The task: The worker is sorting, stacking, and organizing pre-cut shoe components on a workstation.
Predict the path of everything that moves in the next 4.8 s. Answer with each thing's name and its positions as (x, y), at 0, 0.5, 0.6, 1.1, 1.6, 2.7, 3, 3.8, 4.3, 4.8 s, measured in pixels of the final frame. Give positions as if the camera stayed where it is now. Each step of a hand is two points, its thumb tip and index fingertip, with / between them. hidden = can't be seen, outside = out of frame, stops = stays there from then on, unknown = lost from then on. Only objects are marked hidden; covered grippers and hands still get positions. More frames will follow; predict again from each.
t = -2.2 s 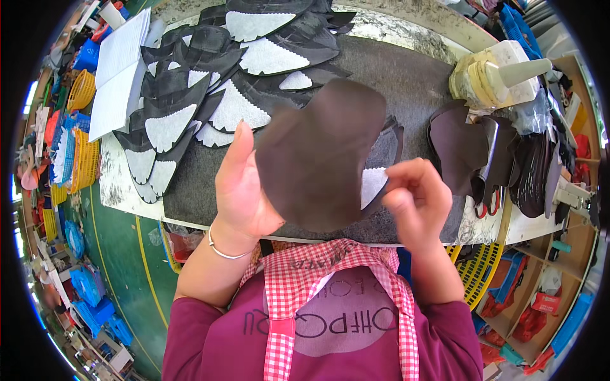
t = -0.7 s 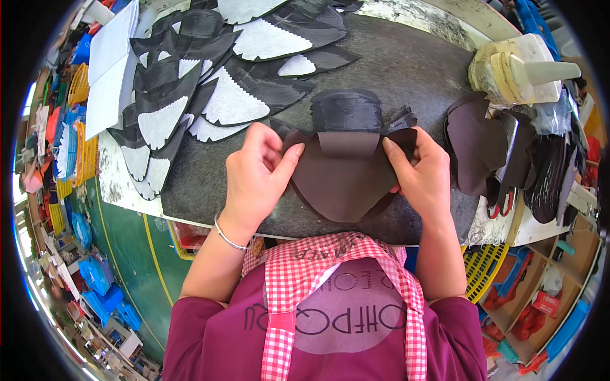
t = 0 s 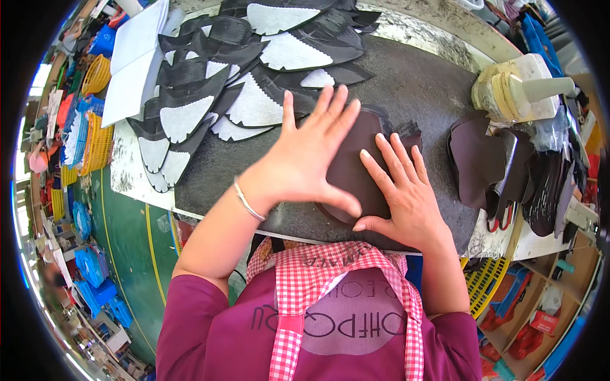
brown lining piece: (477, 157) (477, 157) (477, 157) (483, 147) (411, 158) (399, 138) (409, 157) (443, 108) (389, 172) (369, 203)
black shoe upper with white toe patch: (305, 43) (309, 46) (306, 54) (370, 152) (348, 145) stops
left hand: (352, 203)/(356, 100) (278, 67)/(292, 43) (272, 75)/(291, 46) (356, 205)/(386, 184) (374, 204)/(376, 205) (376, 155)/(381, 132) (353, 116)/(367, 124) (194, 279)/(278, 174) (273, 122)/(373, 118) (307, 186)/(302, 174)
right hand: (356, 222)/(364, 152) (397, 187)/(424, 146) (435, 175)/(461, 153) (457, 171)/(460, 157) (387, 214)/(388, 191) (384, 162)/(391, 161) (396, 183)/(402, 178) (433, 159)/(436, 153) (439, 209)/(387, 167) (408, 180)/(410, 173)

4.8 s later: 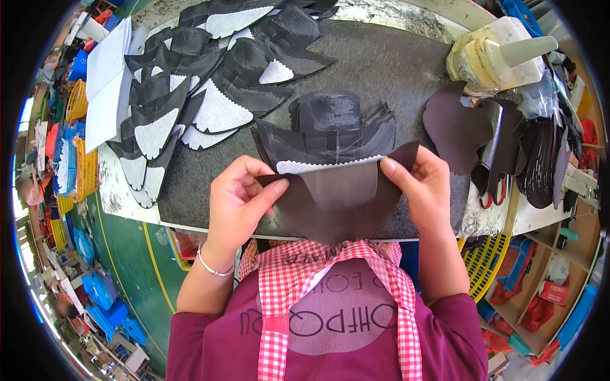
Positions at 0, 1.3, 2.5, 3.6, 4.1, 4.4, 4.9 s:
brown lining piece: (338, 195) (335, 173) (363, 198) hidden hidden hidden hidden
brown lining piece: (456, 126) (456, 126) (458, 122) (402, 155) (381, 139) (388, 170) (406, 170)
black shoe upper with white toe patch: (232, 99) (232, 99) (324, 120) (324, 162) stops
clear backing film: hidden hidden hidden (371, 185) (327, 155) (333, 173) (213, 238)
left hand: (279, 184)/(273, 172) (344, 225)/(335, 115) (317, 177)/(351, 144) (350, 195)/(351, 199) (309, 115)/(338, 115) (307, 133)/(326, 140) (195, 218)/(193, 227)
right hand: (384, 166)/(386, 158) (347, 206)/(352, 137) (430, 148)/(437, 131) (402, 176)/(403, 168) (390, 164)/(397, 158) (434, 140)/(422, 144) (446, 121)/(449, 126)

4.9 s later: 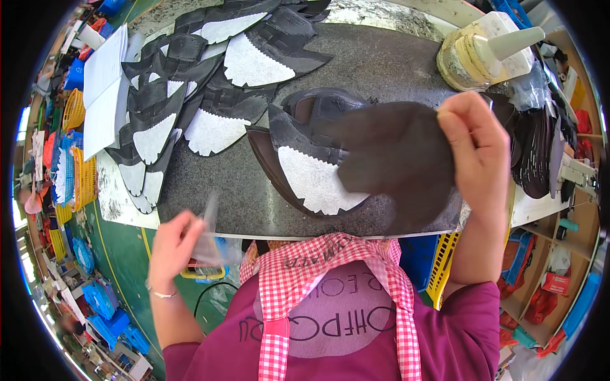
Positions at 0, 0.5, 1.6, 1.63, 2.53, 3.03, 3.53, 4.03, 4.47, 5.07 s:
brown lining piece: (400, 162) (304, 159) (342, 210) (338, 212) (319, 160) (323, 141) (326, 156) hidden hidden hidden
stack of lined shoe uppers: (310, 157) (310, 157) (310, 157) (310, 157) (310, 157) (310, 157) (310, 157) (316, 152) (353, 138) (366, 32)
left hand: (196, 220)/(193, 229) (194, 123)/(302, 105) (282, 181)/(285, 159) (281, 188)/(277, 166) (277, 148)/(274, 149) (323, 184)/(332, 155) (340, 198)/(324, 100) (308, 173)/(257, 128) (316, 161)/(276, 87) (281, 112)/(265, 63)
right hand: (437, 115)/(440, 119) (366, 200)/(368, 178) (392, 185)/(401, 179) (390, 192)/(400, 185) (369, 143)/(383, 156) (365, 142)/(382, 150) (339, 191)/(339, 137) (332, 220)/(346, 139) (388, 177)/(437, 111) (399, 40)/(399, 31)

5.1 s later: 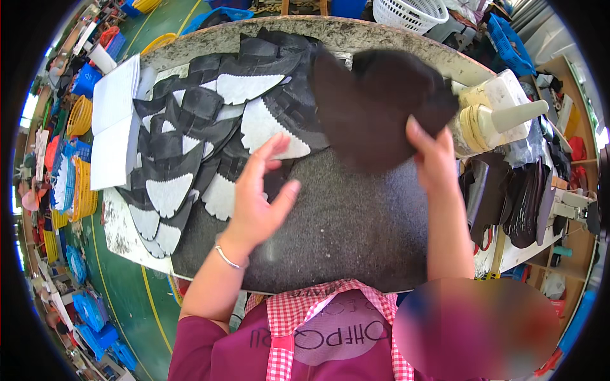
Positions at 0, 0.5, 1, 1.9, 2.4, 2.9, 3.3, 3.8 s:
brown lining piece: hidden hidden hidden hidden hidden (462, 191) (457, 195) (355, 238)
black shoe upper with white toe patch: (284, 119) (284, 119) (284, 119) (284, 119) (284, 119) (290, 118) (349, 197) (333, 245)
stack of lined shoe uppers: (379, 107) (389, 88) stops
bundle of film-backed brown linings: (486, 195) (486, 195) (481, 190) (451, 186) (453, 198) (451, 204) stops
right hand: (410, 118)/(410, 103) (413, 144)/(448, 118) (455, 194)/(480, 180) (428, 208)/(441, 187) (454, 214)/(463, 207) (462, 217)/(464, 215) (464, 219)/(465, 209) (362, 283)/(353, 271)

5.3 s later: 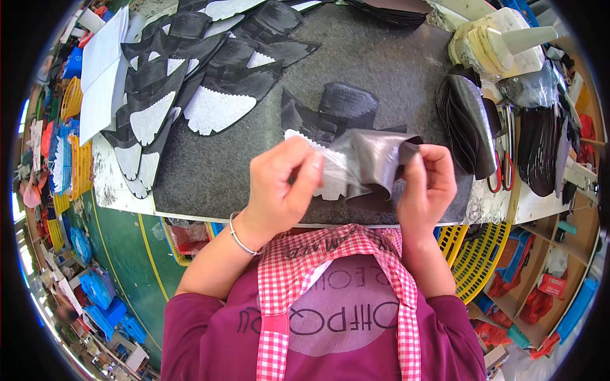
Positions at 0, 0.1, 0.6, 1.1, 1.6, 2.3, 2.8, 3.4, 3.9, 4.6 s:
brown lining piece: (379, 162) (363, 130) (376, 135) (476, 137) (402, 74) (341, 167) (339, 156) (341, 149) (347, 140) (328, 139)
clear backing film: (338, 167) (327, 152) (338, 136) hidden hidden hidden hidden hidden hidden hidden
left hand: (314, 156)/(311, 169) (322, 141)/(333, 147) (314, 123)/(329, 129) (256, 224)/(265, 180) (348, 150)/(376, 138) (303, 147)/(321, 96) (286, 130)/(282, 131) (291, 127)/(276, 130) (339, 171)/(351, 99) (194, 139)/(211, 98)
right hand: (414, 151)/(412, 150) (381, 159)/(385, 158) (413, 131)/(399, 128) (503, 104)/(498, 107) (407, 124)/(412, 114) (401, 154)/(409, 144) (381, 118)/(387, 122) (379, 113)/(388, 119) (388, 120)/(391, 106) (381, 158)/(373, 110)

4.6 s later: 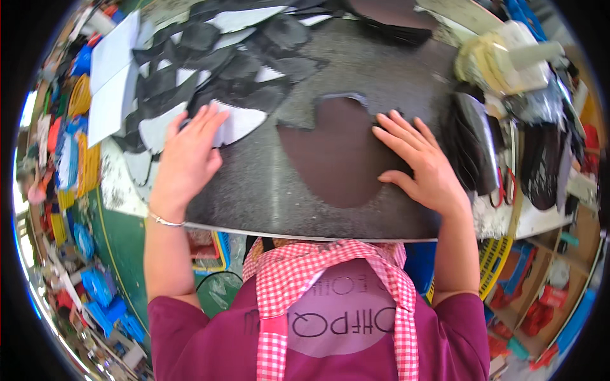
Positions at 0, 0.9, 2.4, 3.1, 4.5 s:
brown lining piece: hidden hidden (395, 148) (397, 147) (333, 156)
black shoe upper with white toe patch: (236, 108) (350, 150) (334, 138) stops
left hand: (205, 148)/(222, 110) (344, 213)/(367, 190) (373, 190)/(371, 192) (354, 179)/(358, 155) (236, 116)/(332, 119)
right hand: (387, 174)/(381, 127) (501, 144)/(489, 159) (394, 201)/(385, 174) (396, 161)/(397, 159) (325, 239)/(320, 218)

